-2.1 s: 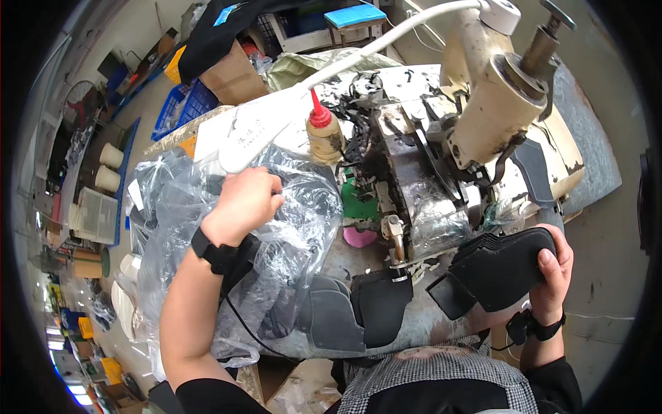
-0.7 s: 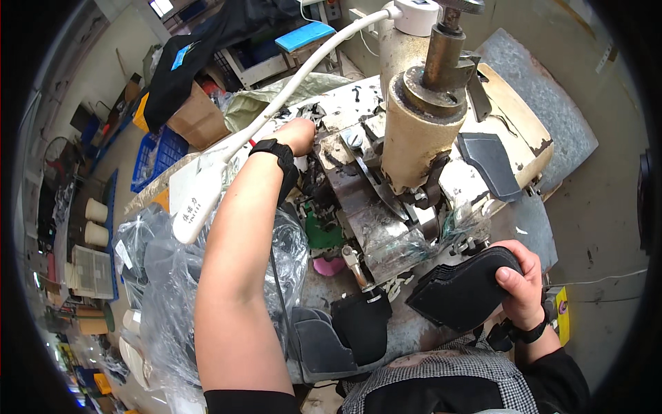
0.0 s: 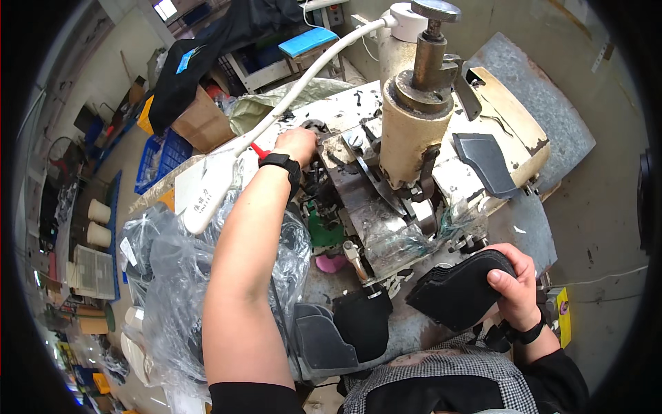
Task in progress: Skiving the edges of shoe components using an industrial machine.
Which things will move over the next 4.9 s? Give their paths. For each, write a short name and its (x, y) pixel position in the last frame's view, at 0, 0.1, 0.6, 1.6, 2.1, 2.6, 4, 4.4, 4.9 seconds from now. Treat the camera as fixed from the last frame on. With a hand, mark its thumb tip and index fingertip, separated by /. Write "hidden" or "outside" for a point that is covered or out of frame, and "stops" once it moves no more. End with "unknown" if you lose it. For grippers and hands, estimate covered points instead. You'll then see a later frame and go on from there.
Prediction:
thick stack of black shoe pieces: (460, 292) (461, 292) (456, 295) hidden hidden (463, 265) (427, 263) (430, 261) (436, 265)
left hand: (305, 149)/(308, 143) (304, 151)/(309, 144) (301, 164)/(304, 156) (291, 121)/(301, 111) (301, 159)/(305, 156) (387, 269)/(374, 241) (384, 265)/(412, 242) (385, 267)/(413, 243) (394, 265)/(418, 242)

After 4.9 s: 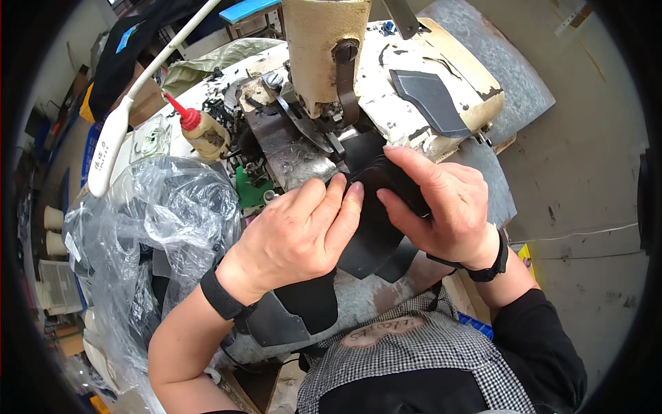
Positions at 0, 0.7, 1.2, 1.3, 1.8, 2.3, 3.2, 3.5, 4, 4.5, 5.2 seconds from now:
thick stack of black shoe pieces: (376, 212) (368, 211) (367, 210) (364, 212) (363, 209) (363, 206) (365, 198) (370, 198) (358, 197) (361, 188) (366, 277)
left hand: (327, 217)/(352, 186) (328, 211)/(345, 184) (327, 209)/(345, 182) (324, 213)/(342, 184) (323, 212)/(339, 185) (321, 211)/(337, 183) (323, 219)/(340, 183) (327, 215)/(347, 182) (317, 216)/(340, 182) (322, 221)/(340, 190) (357, 271)/(386, 240)
right hand: (390, 192)/(394, 146) (389, 189)/(382, 149) (387, 186)/(377, 148) (384, 187)/(372, 151) (383, 183)/(368, 148) (382, 180)/(368, 148) (391, 179)/(376, 152) (389, 173)/(373, 146) (384, 177)/(365, 151) (396, 170)/(377, 146) (369, 338)/(342, 349)

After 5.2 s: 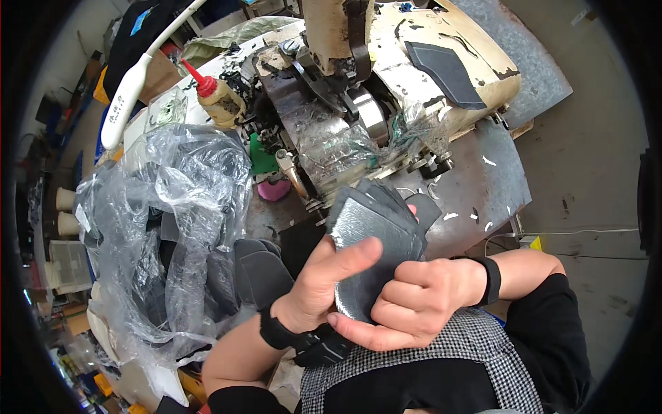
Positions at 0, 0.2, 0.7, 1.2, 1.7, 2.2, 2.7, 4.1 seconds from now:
thick stack of black shoe pieces: (374, 240) (378, 242) (389, 238) (397, 240) (459, 217) (447, 216) (447, 220) (456, 215)
thin stack of black shoe pieces: (425, 210) (425, 210) (425, 210) (425, 210) (425, 210) (410, 225) (422, 217) (474, 219)
left hand: (364, 230)/(396, 205) (390, 246)/(399, 202) (417, 257)/(407, 220) (413, 243)/(409, 221) (387, 250)/(387, 209) (385, 256)/(370, 218) (393, 247)/(388, 225) (403, 253)/(381, 211)
right hand: (373, 308)/(344, 317) (384, 319)/(361, 319) (415, 297)/(403, 289) (440, 287)/(441, 268) (498, 206)/(491, 197) (481, 200)/(478, 190) (466, 217)/(475, 186) (476, 212)/(477, 203)

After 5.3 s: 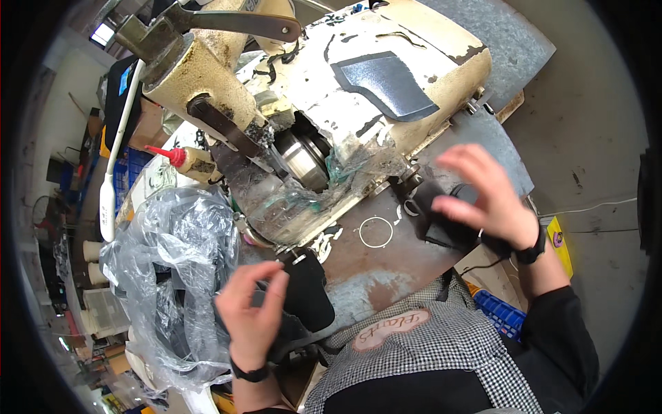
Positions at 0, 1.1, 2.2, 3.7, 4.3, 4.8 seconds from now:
left hand: (280, 276)/(274, 267) (258, 193)/(258, 177) (257, 189)/(260, 179) (240, 178)/(252, 169) (238, 178)/(247, 165) (243, 177)/(250, 164)
right hand: (442, 206)/(442, 163) (450, 30)/(455, 30) stops

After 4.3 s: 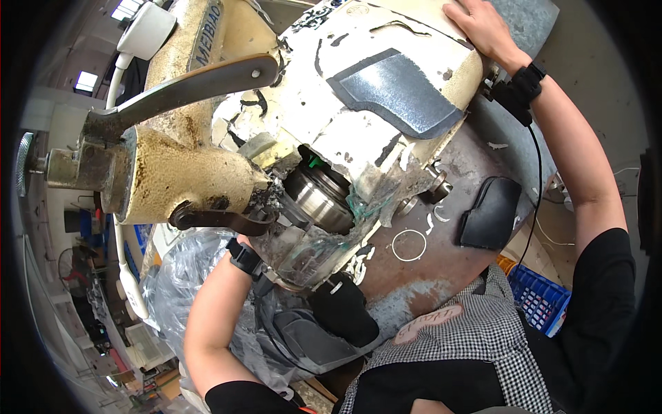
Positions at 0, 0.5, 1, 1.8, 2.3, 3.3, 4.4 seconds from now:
left hand: (254, 208)/(260, 191) (260, 208)/(263, 191) (275, 216)/(276, 202) (283, 229)/(280, 212) (298, 224)/(291, 201) (298, 223)/(288, 196) (291, 226)/(283, 204)

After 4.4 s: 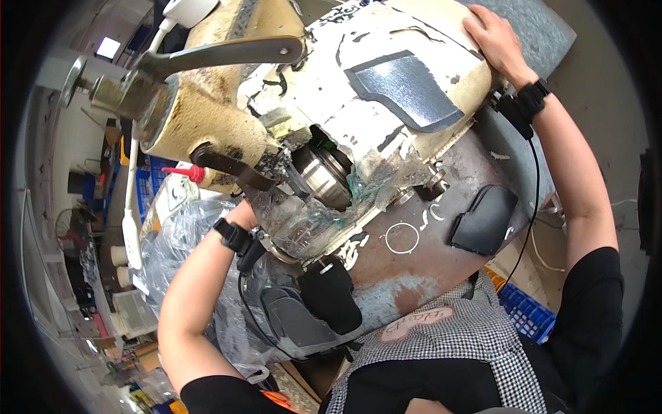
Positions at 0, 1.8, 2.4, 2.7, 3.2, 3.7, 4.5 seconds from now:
left hand: (292, 208)/(287, 186) (276, 298)/(276, 298) (340, 312)/(319, 290) (343, 309)/(322, 284) (318, 330)/(314, 328) (310, 342)/(308, 340) (295, 341)/(298, 338)
right hand: (466, 21)/(468, 7) (496, 139)/(498, 128) (444, 236)/(446, 233) (427, 245)/(429, 237) (432, 200)/(430, 179) (439, 170)/(438, 155) (427, 181)/(425, 145)

